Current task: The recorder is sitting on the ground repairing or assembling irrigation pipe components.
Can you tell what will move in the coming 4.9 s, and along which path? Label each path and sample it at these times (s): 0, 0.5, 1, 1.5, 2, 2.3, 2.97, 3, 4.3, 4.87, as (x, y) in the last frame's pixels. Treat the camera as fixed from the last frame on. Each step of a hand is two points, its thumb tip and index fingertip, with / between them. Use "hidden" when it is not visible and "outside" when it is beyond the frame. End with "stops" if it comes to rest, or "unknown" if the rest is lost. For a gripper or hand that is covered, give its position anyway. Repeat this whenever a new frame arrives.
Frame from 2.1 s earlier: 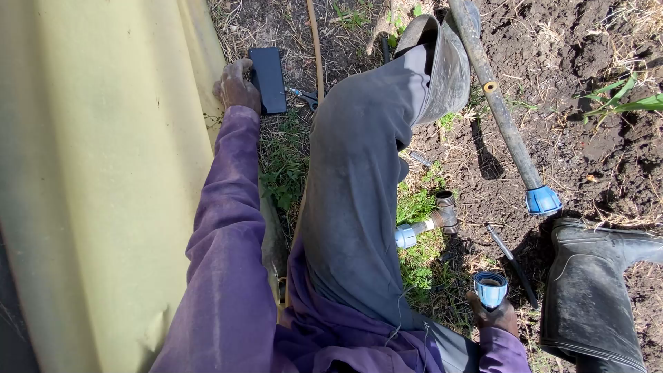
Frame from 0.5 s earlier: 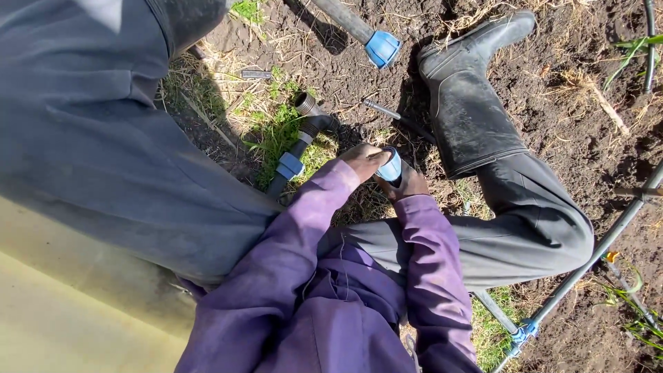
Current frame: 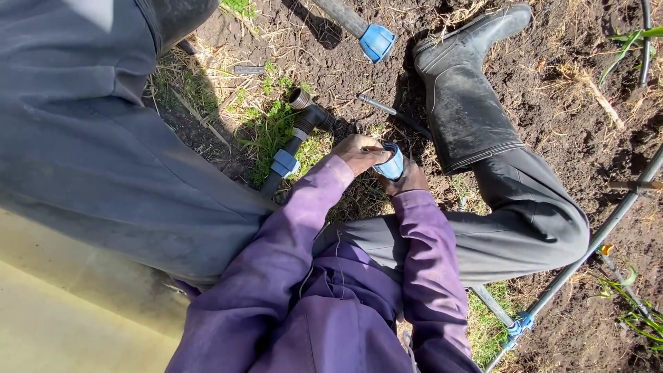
grey pipe with blue compression nut: (390, 164) (392, 163) (393, 169) (409, 183) (405, 178) (410, 180) (418, 179) (419, 180) (425, 166) (405, 157)
left hand: (390, 155)/(384, 154) (391, 151)/(382, 146) (400, 154)/(391, 132) (421, 158)/(411, 159) (420, 160)/(403, 155) (426, 173)/(410, 166) (436, 180)/(429, 169) (436, 179)/(428, 169) (447, 156)/(432, 144) (438, 140)/(433, 152)
right hand: (376, 173)/(389, 159) (380, 174)/(391, 160) (379, 191)/(397, 178) (398, 192)/(403, 186) (398, 189)/(406, 176) (400, 192)/(407, 182) (407, 192)/(420, 184) (406, 191)/(420, 183) (414, 195)/(425, 187) (406, 190)/(407, 169)

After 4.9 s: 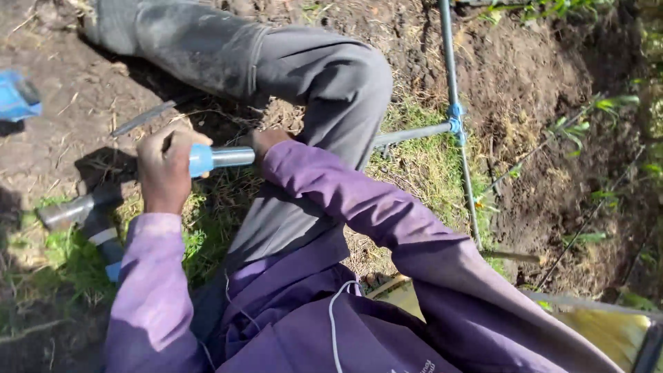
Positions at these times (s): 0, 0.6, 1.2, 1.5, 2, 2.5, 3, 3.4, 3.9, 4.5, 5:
grey pipe with blue compression nut: (207, 159) (194, 167) (199, 180) (216, 176) (226, 164) (224, 161) (234, 151) (244, 145) (236, 134) (214, 152) (214, 152)
small black ring: hidden hidden hidden hidden hidden hidden (199, 160) (204, 160) (195, 148) (170, 150) (154, 151)
left hand: (188, 135)/(206, 143) (197, 139)/(191, 149) (195, 171)/(188, 173) (198, 158)/(198, 182) (186, 149)/(205, 158) (194, 184)/(188, 159) (208, 181)/(194, 147) (214, 178)/(203, 144) (204, 166)/(199, 136) (150, 164)/(142, 151) (151, 162)/(141, 149)
right hand: (259, 164)/(239, 148) (252, 168)/(238, 161) (258, 183)/(248, 174) (257, 183)/(247, 168) (255, 176)/(241, 163) (255, 173)/(235, 158) (259, 171)/(249, 162) (259, 167)/(246, 153) (237, 166)/(233, 126) (182, 142)/(185, 123) (177, 157)/(170, 147)

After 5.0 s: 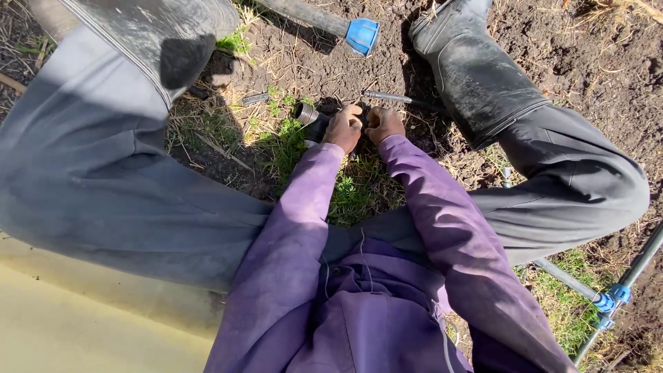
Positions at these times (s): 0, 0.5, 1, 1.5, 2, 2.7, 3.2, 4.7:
small black ring: (362, 118) (364, 116) (366, 126) (368, 133) (373, 140) (377, 141) (382, 140) (391, 139)
left hand: (358, 123)/(359, 110) (364, 117)/(361, 108) (365, 135)/(366, 116) (365, 138)/(370, 121) (374, 138)/(372, 129) (383, 129)/(370, 129) (390, 127)/(384, 132) (394, 121)/(391, 122)
right hand: (367, 132)/(369, 123) (368, 125)/(374, 113) (372, 157)/(381, 125) (372, 158)/(383, 131) (371, 169)/(388, 137) (374, 167)/(392, 134) (370, 161)/(397, 129) (379, 161)/(397, 133)

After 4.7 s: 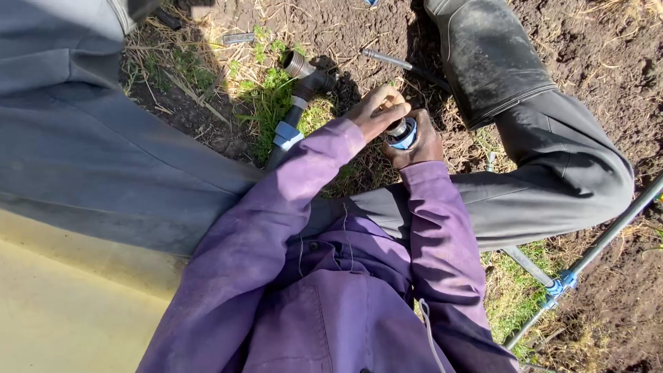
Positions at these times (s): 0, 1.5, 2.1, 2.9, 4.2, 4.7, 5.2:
grey pipe with blue compression nut: (402, 134) (404, 148) (406, 151) (403, 147) (390, 137) (381, 137) (377, 130)
dark threaded tee fitting: (309, 75) (309, 75) (309, 75) (309, 75) (309, 75) (307, 85) (319, 89)
left hand: (404, 107)/(398, 107) (391, 141)/(401, 124) (391, 146)/(407, 118) (394, 144)/(401, 129) (354, 63)/(343, 46) (300, 75)/(284, 63) (313, 81)/(290, 67)
right hand: (382, 148)/(406, 120) (400, 176)/(410, 156) (397, 164)/(407, 151) (386, 164)/(405, 142) (377, 154)/(401, 130) (372, 156)/(399, 125) (367, 150)/(394, 120)

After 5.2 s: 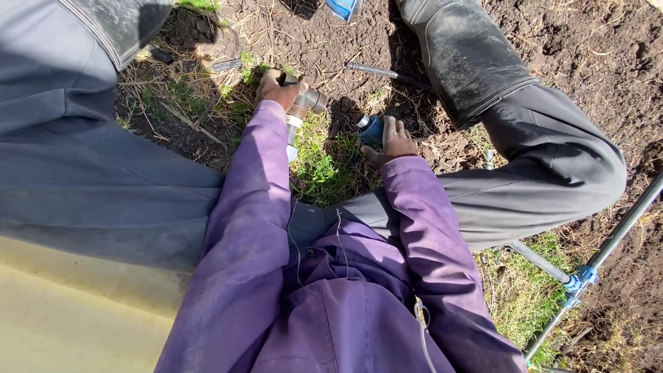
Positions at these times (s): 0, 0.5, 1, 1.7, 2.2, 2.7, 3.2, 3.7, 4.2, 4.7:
dark threaded tee fitting: (304, 95) (304, 95) (302, 91) (322, 99) (312, 89) (311, 100) (307, 100) (314, 92) (305, 94) (273, 90)
grey pipe with blue nut and white ring: (292, 145) (292, 147) (295, 154) (298, 164) (293, 162) (288, 161) (283, 161) (298, 125) (306, 124) (299, 111)
left hand: (305, 89)/(282, 78) (308, 83)/(286, 76) (306, 76)/(294, 64) (322, 74)/(328, 72) (313, 104)/(287, 93) (306, 128)/(287, 122) (302, 136)/(285, 126) (307, 135)/(293, 124) (313, 131)/(304, 126) (299, 123)/(293, 114)
right hand: (363, 151)/(387, 119) (298, 123)/(304, 122) (285, 113)/(281, 113) (292, 119)/(296, 125) (306, 114)/(297, 119) (316, 113)/(308, 126) (326, 97)/(330, 117) (287, 106)/(308, 85) (296, 108)/(297, 92) (292, 93)/(294, 77)

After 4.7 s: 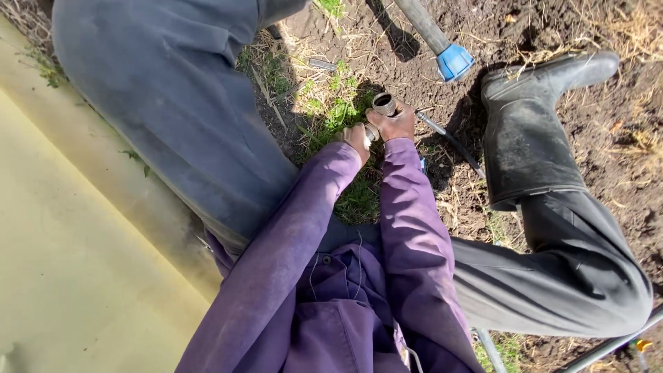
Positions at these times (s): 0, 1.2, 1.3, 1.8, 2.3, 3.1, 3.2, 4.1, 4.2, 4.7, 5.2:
dark threaded tee fitting: (385, 107) (384, 106) (388, 106) (457, 101) (411, 133) (426, 139) (427, 139) (442, 137) (439, 137) (443, 132) (442, 114)
grey pipe with blue nut and white ring: (369, 135) (365, 137) (368, 137) (358, 133) (345, 142) (325, 157) (325, 157) hidden hidden hidden hidden
left hand: (362, 145)/(359, 135) (364, 142)/(362, 138) (363, 142)/(362, 138) (367, 137)/(359, 134) (365, 128)/(362, 113) (414, 126)/(419, 124) (417, 127)/(424, 124) (383, 117)/(396, 111) (382, 128)/(395, 119) (432, 120)/(435, 105) (422, 112)/(421, 99)
right hand: (368, 118)/(375, 106) (368, 118)/(375, 108) (370, 119)/(375, 108) (460, 85)/(467, 73) (436, 93)/(414, 114) (441, 115)/(432, 118) (447, 114)/(434, 119) (479, 111)/(447, 120) (476, 113)/(446, 119) (496, 120)/(451, 112) (491, 112)/(454, 93)

